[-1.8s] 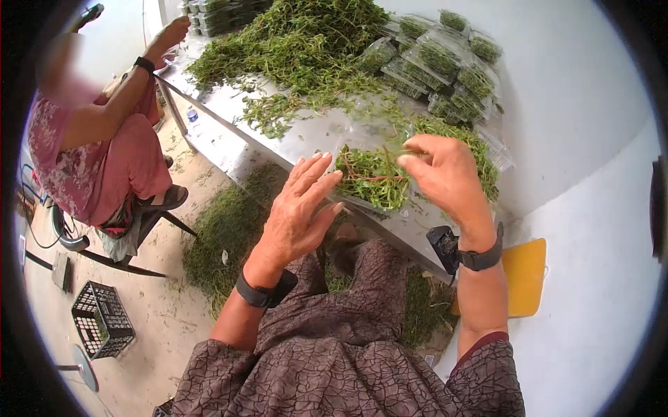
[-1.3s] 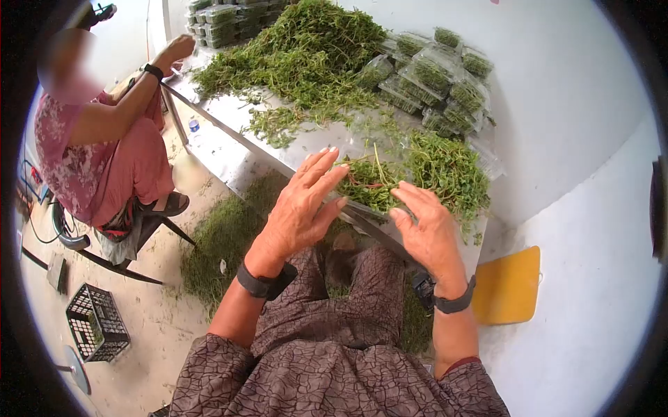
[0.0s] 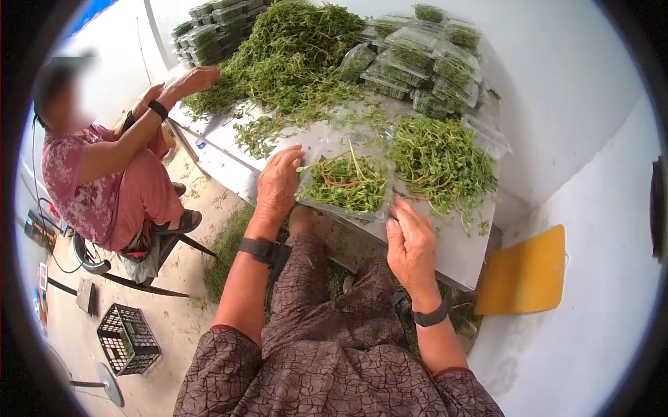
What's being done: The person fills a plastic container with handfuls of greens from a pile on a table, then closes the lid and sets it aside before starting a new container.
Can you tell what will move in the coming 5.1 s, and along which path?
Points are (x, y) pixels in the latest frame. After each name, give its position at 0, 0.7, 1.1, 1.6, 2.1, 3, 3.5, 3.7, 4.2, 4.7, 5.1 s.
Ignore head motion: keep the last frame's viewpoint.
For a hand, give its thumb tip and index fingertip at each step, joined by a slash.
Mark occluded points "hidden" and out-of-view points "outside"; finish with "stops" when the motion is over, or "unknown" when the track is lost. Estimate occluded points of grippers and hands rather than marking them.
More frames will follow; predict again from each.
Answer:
clear plastic clamshell container: (347, 180) (346, 180) (352, 195) (365, 226) (352, 185) (343, 141) stops
left hand: (298, 161)/(302, 154) (293, 164)/(301, 157) (291, 149)/(297, 148) (294, 156)/(303, 151) (311, 169)/(318, 157) (305, 136)/(307, 129) (307, 148)/(313, 138) (303, 150)/(312, 139) (318, 135)/(328, 111) (336, 149)/(340, 134) (342, 137)/(348, 122)
right hand: (391, 223)/(395, 209) (403, 219)/(397, 212) (431, 225)/(414, 223) (436, 221)/(422, 230) (384, 199)/(390, 201) (370, 160)/(370, 158) (351, 126)/(361, 124) (349, 132)/(356, 132) (350, 139)/(351, 138) (400, 133)/(405, 117) (426, 148)/(429, 140)

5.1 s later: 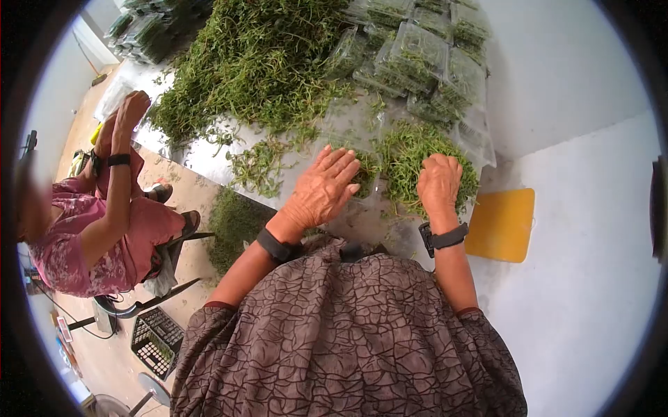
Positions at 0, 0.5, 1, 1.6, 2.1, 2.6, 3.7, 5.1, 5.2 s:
small bunch of green sprigs: hidden hidden hidden hidden hidden hidden (455, 157) (368, 161) (367, 160)
left hand: (353, 185)/(355, 161) (362, 195)/(364, 171) (362, 192)/(364, 172) (352, 209)/(358, 182) (322, 215)/(330, 187) (345, 196)/(350, 164) (347, 181)/(346, 160) (294, 197)/(299, 172) (298, 205)/(303, 178)
right hand: (422, 171)/(426, 165) (434, 163)/(436, 158) (440, 156)/(445, 151) (366, 154)/(367, 147) (380, 181)/(375, 166) (362, 193)/(359, 176) (461, 159)/(460, 154) (385, 171)/(382, 155) (383, 171)/(381, 154)

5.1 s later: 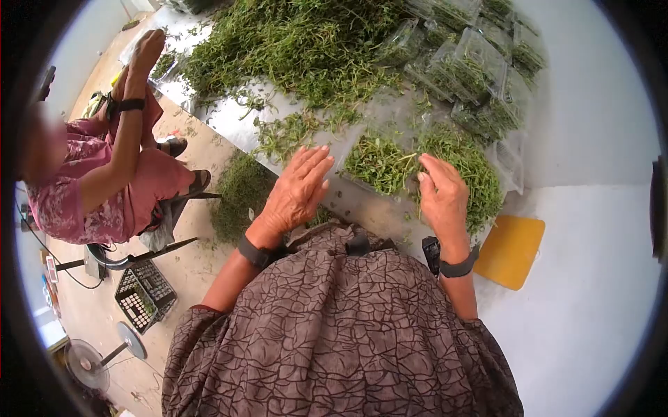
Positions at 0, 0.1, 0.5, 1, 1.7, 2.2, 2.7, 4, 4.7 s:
left hand: (322, 182)/(333, 157) (323, 190)/(335, 164) (334, 194)/(347, 167) (354, 181)/(364, 157) (385, 186)/(393, 157) (382, 184)/(390, 154) (320, 167)/(330, 149) (319, 182)/(328, 166) (370, 177)/(370, 147)
right hand: (422, 176)/(423, 159) (419, 175)/(422, 156) (401, 180)/(403, 163) (406, 183)/(410, 170) (408, 194)/(415, 173) (416, 186)/(425, 170) (472, 178)/(485, 164) (409, 161)/(410, 149) (418, 183)/(419, 171)

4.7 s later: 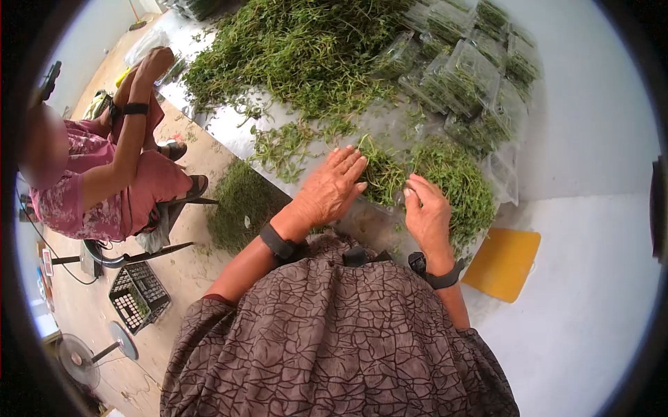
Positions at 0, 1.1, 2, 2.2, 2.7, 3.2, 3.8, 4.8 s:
clear plastic clamshell container: (379, 171) (372, 171) (360, 174) stops
small bunch of green sprigs: hidden hidden hidden hidden hidden (473, 184) (485, 182) (373, 177)
left hand: (361, 186)/(363, 157) (333, 161)/(332, 147) (301, 157)/(307, 162) (313, 153)/(317, 159) (305, 180)/(314, 189) (312, 177)/(320, 191) stops
right hand: (408, 193)/(410, 181) (400, 200)/(413, 186) (404, 187)/(415, 172) (396, 192)/(412, 176) (433, 180)/(442, 167) (475, 188)/(476, 187) (492, 182)/(487, 180) (385, 193)/(382, 179)

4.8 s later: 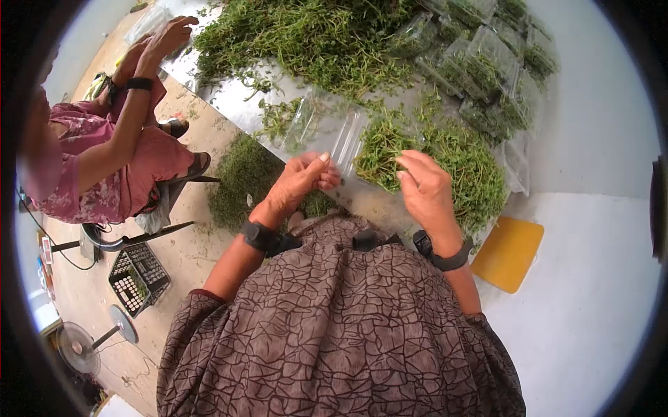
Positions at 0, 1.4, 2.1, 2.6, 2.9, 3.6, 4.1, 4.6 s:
clear plastic clamshell container: (374, 149) (374, 144) (377, 139) (377, 142) (377, 151) (380, 153) (385, 161) (400, 165)
left hand: (326, 153)/(334, 170) (325, 154)/(334, 169) (327, 158)/(334, 169) (333, 165)/(335, 176) (341, 177)/(334, 185) (350, 188)/(339, 180) (356, 192)/(340, 179) (366, 198)/(354, 179)
right hand: (401, 173)/(400, 159) (366, 195)/(364, 174) (362, 194)/(360, 166) (362, 193)/(368, 171) (367, 192)/(373, 173) (384, 182)/(386, 162) (405, 168)/(413, 148) (435, 189)/(446, 174)

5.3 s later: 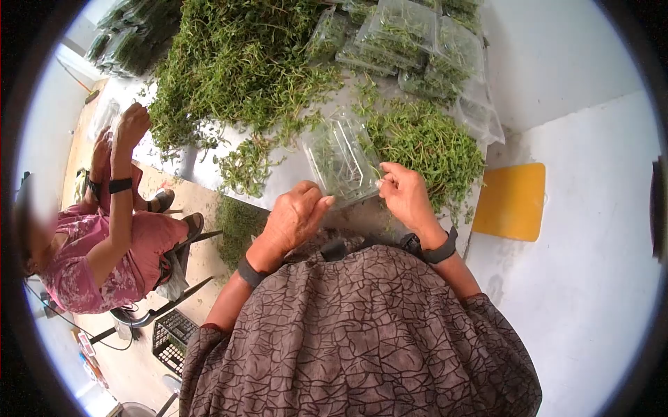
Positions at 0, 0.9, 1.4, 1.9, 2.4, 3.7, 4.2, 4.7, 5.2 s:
clear plastic clamshell container: (342, 160) (341, 163) (336, 205) (332, 209) (330, 212) (335, 210) stops
left hand: (326, 200)/(317, 202) (303, 147)/(302, 136) (304, 197)/(301, 179) (304, 197)/(303, 184) (298, 191)/(304, 183) (303, 184)/(304, 189) (296, 195)/(293, 200) (295, 200)/(290, 201) (293, 203)/(295, 195)
right hand: (381, 181)/(382, 163) (374, 173)/(376, 155) (375, 196)/(366, 179) (375, 204)/(364, 183) (370, 203)/(360, 182) (364, 176)/(363, 181) (368, 189)/(375, 194) (371, 197)/(380, 200) (371, 197)/(372, 192)

